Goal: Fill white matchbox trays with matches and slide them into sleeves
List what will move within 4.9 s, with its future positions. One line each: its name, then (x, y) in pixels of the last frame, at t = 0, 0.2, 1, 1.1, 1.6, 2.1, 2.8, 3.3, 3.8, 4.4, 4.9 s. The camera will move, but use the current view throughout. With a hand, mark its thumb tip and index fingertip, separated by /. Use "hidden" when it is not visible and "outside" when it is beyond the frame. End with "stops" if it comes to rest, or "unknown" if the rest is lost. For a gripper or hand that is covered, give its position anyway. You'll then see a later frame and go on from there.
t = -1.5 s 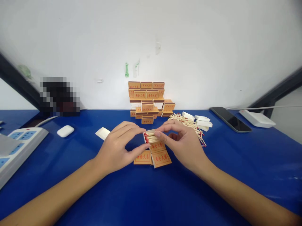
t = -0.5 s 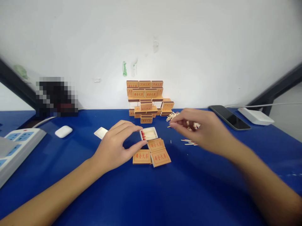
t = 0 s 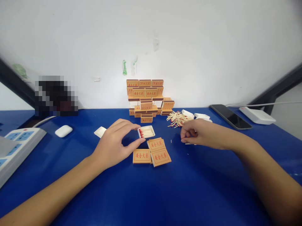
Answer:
small bunch of red-tipped matches: hidden hidden (191, 130) (193, 130) (192, 137) (192, 138) (190, 138) (189, 138) (190, 139) stops
right hand: (183, 140)/(185, 142) (181, 139)/(183, 140) (188, 130)/(189, 133) (188, 130)/(192, 132) (194, 137)/(196, 139) (193, 139)/(194, 140) (193, 141)/(195, 144) (190, 143)/(191, 147) (186, 145)/(187, 145) (187, 138)/(191, 143) (195, 129)/(195, 132)

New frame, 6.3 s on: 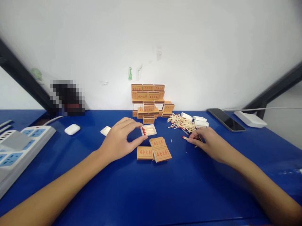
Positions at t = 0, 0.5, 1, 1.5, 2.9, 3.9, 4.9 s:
white matchbox tray with matches: (149, 131) (149, 131) (148, 131) (149, 131) (154, 138) (153, 134) (154, 136)
small bunch of red-tipped matches: (188, 139) (187, 139) (188, 140) (187, 141) (154, 138) stops
left hand: (147, 136)/(145, 128) (147, 137)/(144, 129) (146, 137)/(145, 129) (146, 137)/(144, 129) (151, 144)/(151, 133) stops
right hand: (185, 138)/(191, 142) (184, 137)/(194, 144) (185, 139)/(195, 145) (186, 141)/(193, 146) (157, 134)/(158, 138) (161, 132)/(157, 133) (158, 136)/(154, 138)

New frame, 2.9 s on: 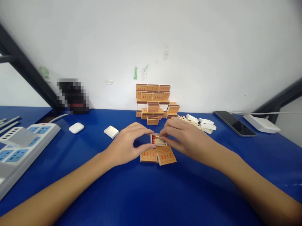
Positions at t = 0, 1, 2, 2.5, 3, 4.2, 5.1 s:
white matchbox tray with matches: (159, 140) (158, 136) (159, 138) (159, 138) (159, 139) (157, 131) (178, 117)
left hand: (155, 146)/(156, 134) (154, 142)/(153, 131) (154, 144)/(155, 133) (154, 144)/(156, 133) (155, 146)/(157, 134) (148, 136)/(148, 121) (150, 152)/(146, 138)
right hand: (162, 136)/(163, 140) (166, 134)/(162, 135) (163, 138)/(158, 139) (164, 138)/(159, 138) (163, 138)/(160, 141) (164, 137)/(164, 129) (182, 124)/(184, 116)

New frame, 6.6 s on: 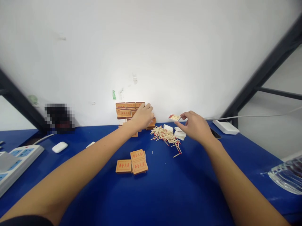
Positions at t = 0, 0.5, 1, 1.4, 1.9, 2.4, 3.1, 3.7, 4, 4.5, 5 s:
white matchbox tray with matches: (175, 117) (174, 117) (138, 139) (138, 141) (138, 141) (139, 147) (138, 147) (139, 146) (139, 146) (141, 144) (141, 144)
left hand: (151, 120)/(150, 118) (154, 119)/(154, 118) (125, 142)/(128, 140) (124, 142)/(127, 140) (124, 147)/(124, 134) (124, 151)/(127, 137) (125, 150)/(127, 137) (125, 154)/(127, 143) (126, 154)/(128, 142) (128, 154)/(129, 143) (129, 153)/(129, 142)
right hand: (176, 121)/(180, 119) (175, 121)/(177, 118) (146, 144)/(144, 136) (144, 147)/(145, 142) (143, 147)/(144, 141) (143, 152)/(143, 147) (142, 152)/(142, 147) (142, 151)/(142, 146) (142, 150)/(143, 145) (137, 150)/(140, 145) (136, 150)/(137, 144)

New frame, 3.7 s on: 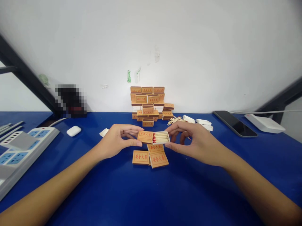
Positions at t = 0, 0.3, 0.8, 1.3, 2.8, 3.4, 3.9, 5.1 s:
white matchbox tray with matches: (161, 137) (161, 137) (164, 135) (164, 135) (160, 133) (158, 138) (157, 136) (155, 132)
orange matchbox sleeve: (145, 137) (146, 137) (147, 137) (147, 136) (149, 134) (153, 139) (152, 136) (151, 134)
left hand: (144, 145)/(145, 132) (144, 145)/(145, 131) (148, 145)/(148, 133) (148, 145)/(147, 132) (149, 145)/(145, 128) (153, 150)/(149, 132) (153, 146)/(149, 130) (149, 137)/(148, 136)
right hand: (166, 144)/(165, 137) (166, 143)/(166, 136) (160, 142)/(162, 136) (158, 142)/(158, 134) (161, 137)/(156, 124) (158, 142)/(153, 128) (160, 140)/(160, 126) (161, 138)/(161, 124)

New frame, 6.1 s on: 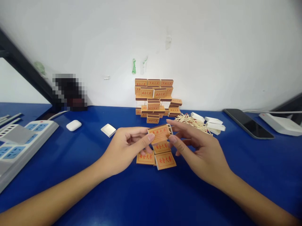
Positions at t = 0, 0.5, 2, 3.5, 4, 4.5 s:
orange matchbox sleeve: (159, 134) (153, 133) (139, 139) (147, 144) stops
empty white matchbox tray: (109, 130) (109, 130) (109, 130) (109, 130) (137, 128) (143, 132)
left hand: (157, 135)/(160, 134) (155, 133)/(159, 129) (150, 138)/(135, 140) (106, 135)/(111, 121) (136, 133)/(137, 126) (140, 137)/(139, 128)
right hand: (171, 137)/(166, 121) (164, 154)/(161, 121) (164, 175)/(157, 139) (194, 118)/(190, 121) (198, 120)/(198, 124) (209, 126)/(206, 128)

